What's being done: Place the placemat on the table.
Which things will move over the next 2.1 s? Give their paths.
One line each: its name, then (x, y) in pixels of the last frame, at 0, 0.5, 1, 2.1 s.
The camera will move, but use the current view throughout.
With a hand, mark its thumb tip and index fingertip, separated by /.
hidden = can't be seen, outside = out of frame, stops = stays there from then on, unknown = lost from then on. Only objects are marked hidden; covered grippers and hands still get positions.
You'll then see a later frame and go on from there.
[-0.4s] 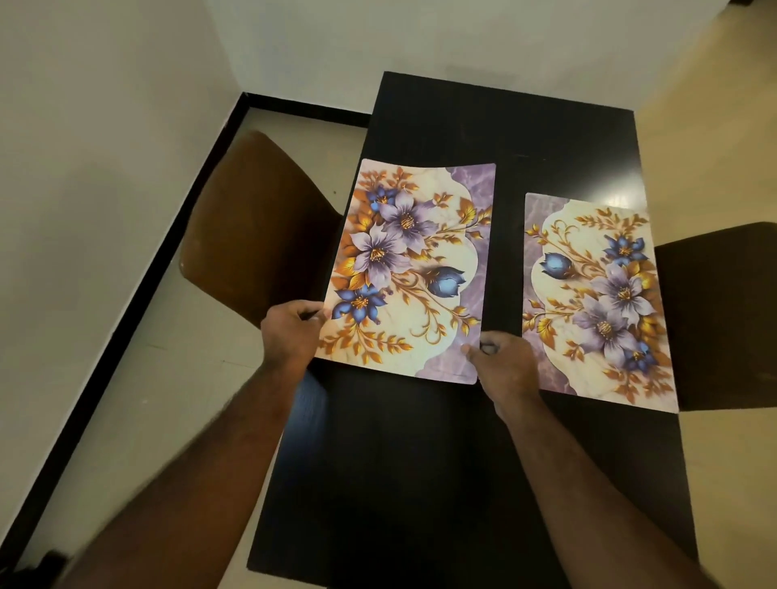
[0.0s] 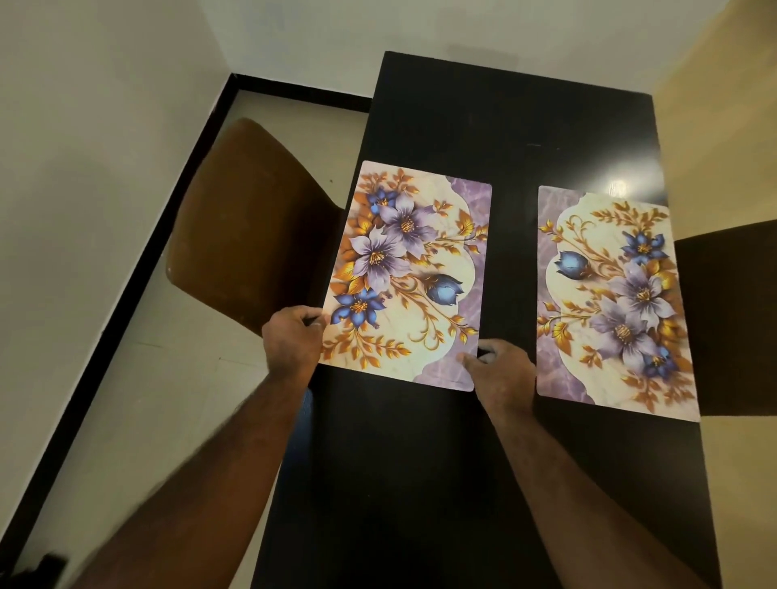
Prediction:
right hand: (462, 354)/(480, 343) (459, 344)/(480, 332) (462, 342)/(486, 329) (468, 339)/(492, 326)

